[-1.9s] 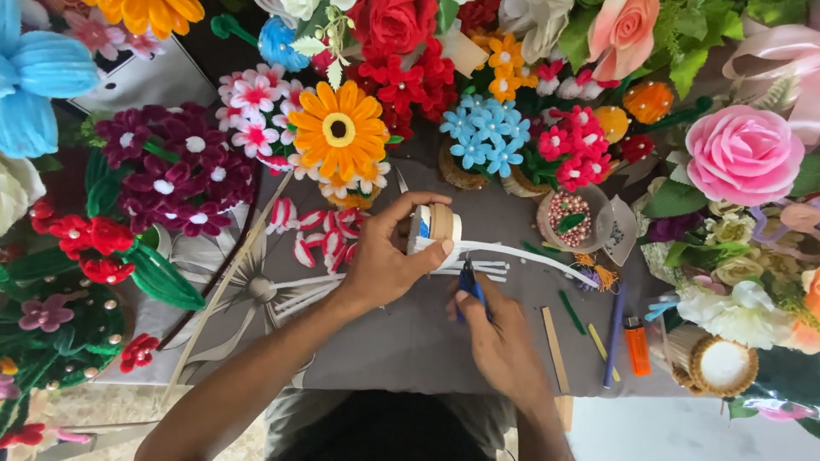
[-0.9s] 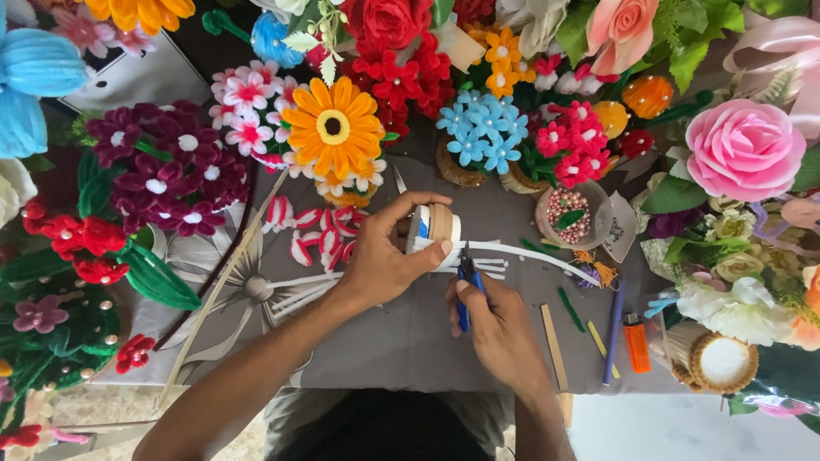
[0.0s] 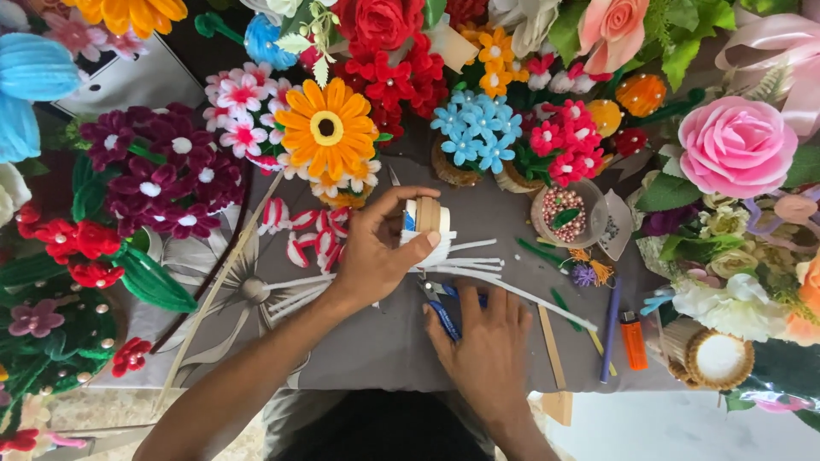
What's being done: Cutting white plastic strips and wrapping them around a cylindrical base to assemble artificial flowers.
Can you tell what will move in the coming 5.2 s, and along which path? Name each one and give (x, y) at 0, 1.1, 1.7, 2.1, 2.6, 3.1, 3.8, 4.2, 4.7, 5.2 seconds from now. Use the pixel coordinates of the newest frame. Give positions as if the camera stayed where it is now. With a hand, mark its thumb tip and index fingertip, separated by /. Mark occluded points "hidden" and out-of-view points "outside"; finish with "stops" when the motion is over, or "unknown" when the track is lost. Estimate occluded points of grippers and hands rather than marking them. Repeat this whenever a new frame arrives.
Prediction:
long white strip: (515, 289) (515, 289) (515, 289) (561, 318) (468, 233) (450, 264) (458, 332) (458, 329) (451, 327) (442, 324)
left hand: (438, 233)/(438, 199) (444, 243)/(436, 200) (442, 240)/(440, 196) (446, 248)/(449, 198) (457, 253)/(456, 204) (447, 245)/(457, 210) (447, 248)/(455, 212) (447, 249)/(455, 213) (444, 246)/(452, 217) (450, 256)/(455, 220)
right hand: (430, 309)/(461, 283) (461, 247)/(457, 238) (457, 259)/(458, 256) (466, 270)/(465, 266) (482, 250)/(487, 243) (445, 271)/(453, 260) (445, 270)/(446, 268) (445, 268)/(447, 267) (437, 272)/(440, 270) (454, 255)/(454, 245)

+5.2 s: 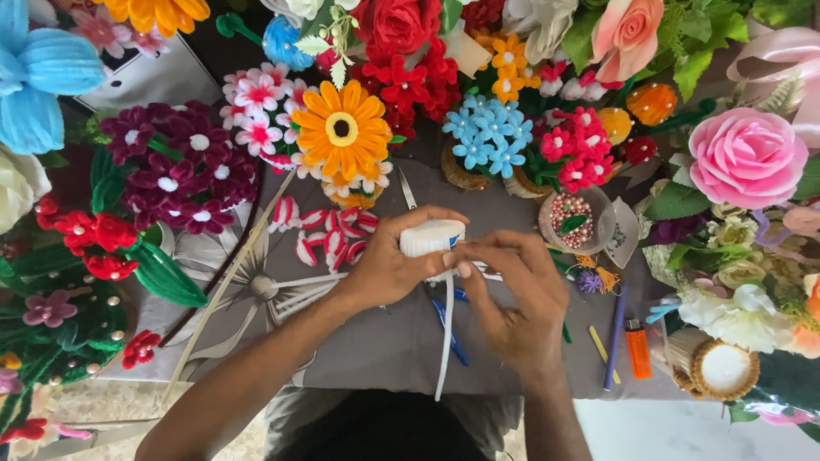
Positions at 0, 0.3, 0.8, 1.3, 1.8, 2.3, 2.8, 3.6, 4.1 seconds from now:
cylindrical base wrapped in white strips: (433, 238) (430, 239) (430, 241) (430, 248) (419, 227) (421, 232) (438, 239) (446, 257) (453, 253)
long white strip: (448, 325) (445, 323) (444, 323) (445, 327) (444, 309) (455, 314) (495, 336) (527, 320) (485, 266)
left hand: (457, 258)/(463, 223) (455, 262)/(464, 225) (457, 262)/(464, 227) (459, 276)/(460, 244) (445, 230)/(450, 203) (435, 227)/(448, 203) (433, 218)/(458, 202) (456, 269)/(466, 223) (460, 285)/(472, 219)
right hand: (463, 257)/(463, 247) (456, 247)/(449, 239) (457, 254)/(451, 245) (455, 253)/(452, 252) (442, 268)/(451, 262) (439, 257)/(431, 269) (457, 253)/(448, 259) (473, 274)/(462, 280) (482, 266)/(475, 281)

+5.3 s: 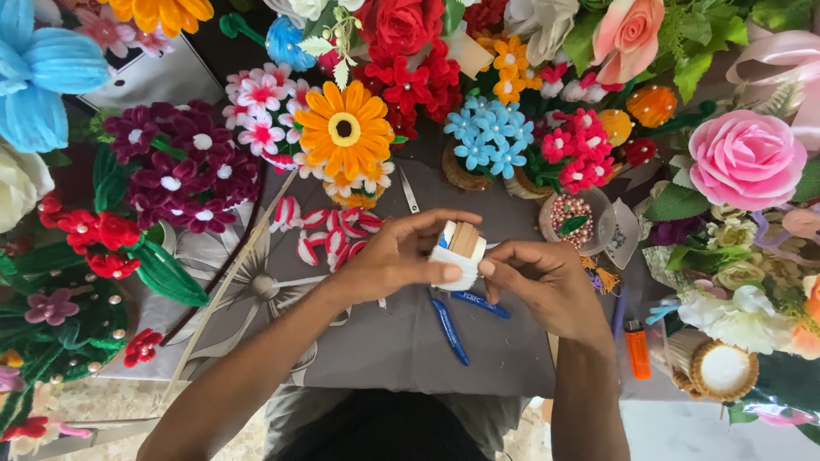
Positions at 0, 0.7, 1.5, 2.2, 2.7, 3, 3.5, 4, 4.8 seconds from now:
cylindrical base wrapped in white strips: (457, 254) (446, 258) (437, 240) (438, 239) (438, 240) (439, 241) (441, 244) (438, 238) (448, 246)
blue-handled cutters: (457, 312) (457, 312) (463, 317) (478, 301) (479, 300) (481, 298) (485, 300) (453, 321) (455, 321)
long white strip: (487, 261) (479, 251) (513, 256) (514, 249) (518, 247) (517, 248) (525, 249) (550, 251) (550, 251)
left hand: (458, 275)/(475, 217) (455, 270)/(460, 226) (450, 244)/(449, 217) (451, 241)/(448, 213) (451, 243)/(447, 214) (454, 246)/(449, 217) (456, 249)/(452, 219) (452, 242)/(448, 212) (463, 255)/(458, 221)
right hand: (482, 268)/(477, 280) (470, 272)/(460, 278) (461, 349)/(477, 308) (496, 315)/(467, 306) (500, 311)/(465, 314) (499, 308)/(468, 318) (505, 307)/(479, 332) (446, 349)/(478, 302) (472, 268)/(480, 255)

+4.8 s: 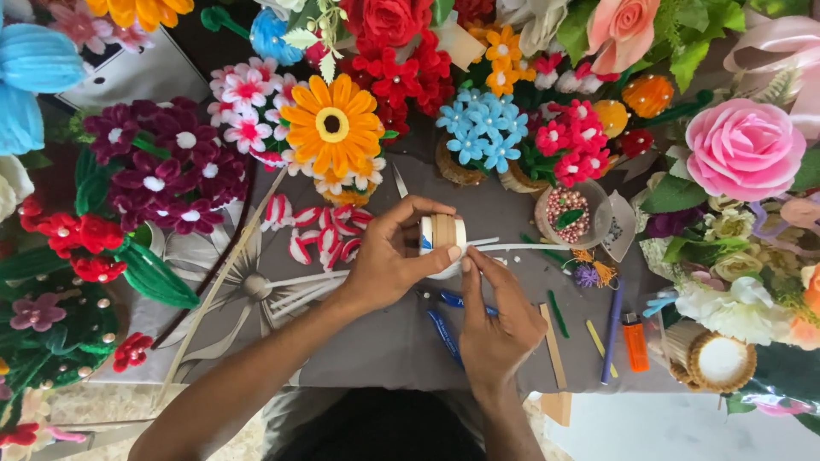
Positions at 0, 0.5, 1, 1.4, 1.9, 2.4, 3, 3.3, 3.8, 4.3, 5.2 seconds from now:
cylindrical base wrapped in white strips: (442, 242) (449, 244) (451, 247) (450, 249) (449, 248) (446, 246) (445, 248) (448, 248) (429, 215) (425, 229) (428, 229)
long white strip: (515, 246) (515, 246) (515, 246) (515, 246) (515, 246) (515, 246) (515, 246) (515, 246) (515, 246) (496, 251) (463, 259)
left hand: (458, 252)/(453, 216) (467, 263)/(462, 217) (468, 287)/(470, 216) (466, 290)/(468, 220) (466, 290)/(468, 221) (458, 284)/(463, 220) (458, 286)/(463, 223) (459, 286)/(464, 226) (451, 254)/(441, 186) (438, 227)/(452, 192) (453, 245)/(450, 207)
right hand: (467, 264)/(474, 251) (473, 257)/(468, 259) (472, 266)/(478, 255) (470, 267)/(473, 255) (469, 266)/(472, 258) (461, 266)/(462, 257) (460, 264)/(461, 258) (461, 267)/(463, 259) (487, 246)/(479, 230) (495, 251)/(490, 246) (478, 283)/(479, 273)

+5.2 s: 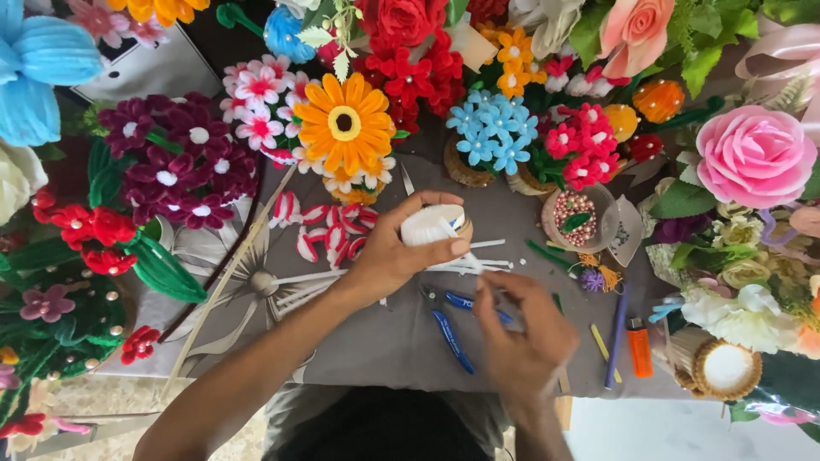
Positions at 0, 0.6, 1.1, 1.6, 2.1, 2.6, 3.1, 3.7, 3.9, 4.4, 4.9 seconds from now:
cylindrical base wrapped in white strips: (436, 229) (435, 230) (435, 233) (435, 234) (436, 244) (438, 251) (437, 244) (426, 226) (428, 226) (453, 248) (445, 245)
long white strip: (471, 260) (459, 320) (468, 319) (461, 311) (451, 319) (448, 333) (456, 326) (448, 260) (448, 259) (480, 267) (496, 258)
left hand: (461, 246)/(457, 209) (460, 249)/(459, 213) (458, 251)/(460, 214) (460, 251)/(462, 222) (462, 267)/(467, 231) (461, 277)/(464, 247) (469, 274)/(469, 240) (441, 213)/(448, 196) (431, 203)/(448, 195) (455, 257)/(460, 209) (457, 256)/(459, 210)
right hand: (485, 284)/(486, 274) (453, 277)/(446, 284) (458, 275)/(449, 282) (474, 271)/(467, 278) (465, 252)/(455, 250) (464, 260)/(455, 252) (463, 252)/(459, 237) (449, 254)/(448, 260) (448, 251)/(447, 257) (474, 260)/(471, 267) (505, 253)/(512, 239)

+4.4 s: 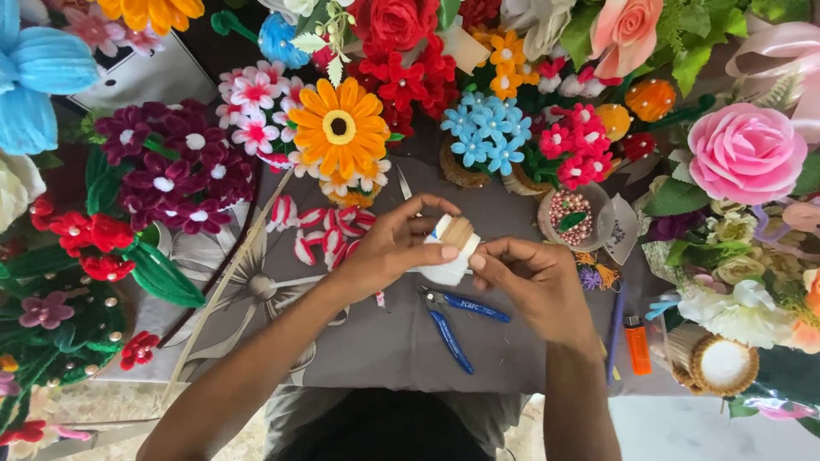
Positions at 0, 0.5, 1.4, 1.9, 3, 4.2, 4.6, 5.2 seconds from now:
cylindrical base wrapped in white strips: (450, 248) (441, 246) (434, 231) (439, 237) stops
blue-handled cutters: (456, 319) (456, 319) (493, 317) (480, 292) (451, 322) stops
long white strip: (475, 266) (491, 257) (504, 235) (509, 242) (498, 233) (498, 233) (510, 223) (507, 213)
left hand: (452, 258)/(456, 209) (454, 256)/(454, 211) (447, 238)/(445, 203) (451, 245)/(448, 209) (450, 242)/(449, 206) (464, 262)/(461, 213) (460, 257)/(459, 199) (457, 260)/(454, 206)
right hand: (470, 260)/(467, 267) (500, 252)/(507, 239) (494, 339)/(476, 300) (493, 305)/(463, 289) (441, 340)/(463, 304) (471, 255)/(467, 257) (483, 253)/(479, 245) (517, 221)/(514, 220)

